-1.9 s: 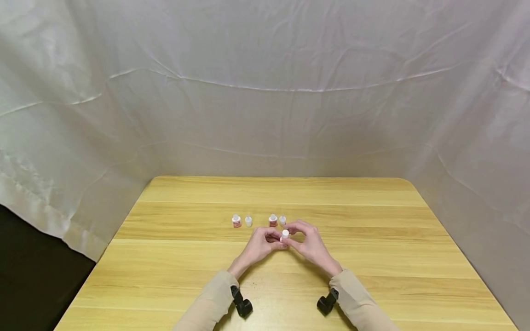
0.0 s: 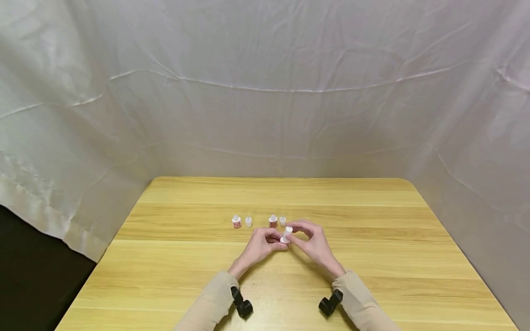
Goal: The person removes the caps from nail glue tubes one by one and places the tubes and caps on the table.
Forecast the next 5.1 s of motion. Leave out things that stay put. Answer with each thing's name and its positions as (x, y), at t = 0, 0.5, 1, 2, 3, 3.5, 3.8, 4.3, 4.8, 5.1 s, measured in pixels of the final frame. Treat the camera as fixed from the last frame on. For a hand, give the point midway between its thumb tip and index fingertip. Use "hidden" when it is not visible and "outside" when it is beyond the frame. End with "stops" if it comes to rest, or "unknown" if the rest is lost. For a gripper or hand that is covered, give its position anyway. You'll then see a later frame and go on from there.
small nail glue bottle with pink label: (284, 241) (284, 240) (285, 240) (285, 240) (287, 240) (293, 239) (297, 239) (305, 234) (309, 229) (311, 225)
white nail glue cap with brush: (288, 231) (290, 229) (295, 228) (308, 228) (314, 227) (318, 226) (322, 224) stops
left hand: (288, 243) (288, 243) (289, 244) (288, 244) (291, 243) (298, 243) (302, 241) (309, 235) (314, 230) (315, 226)
right hand: (288, 232) (291, 229) (297, 228) (310, 227) (313, 228) (317, 225) (321, 223) stops

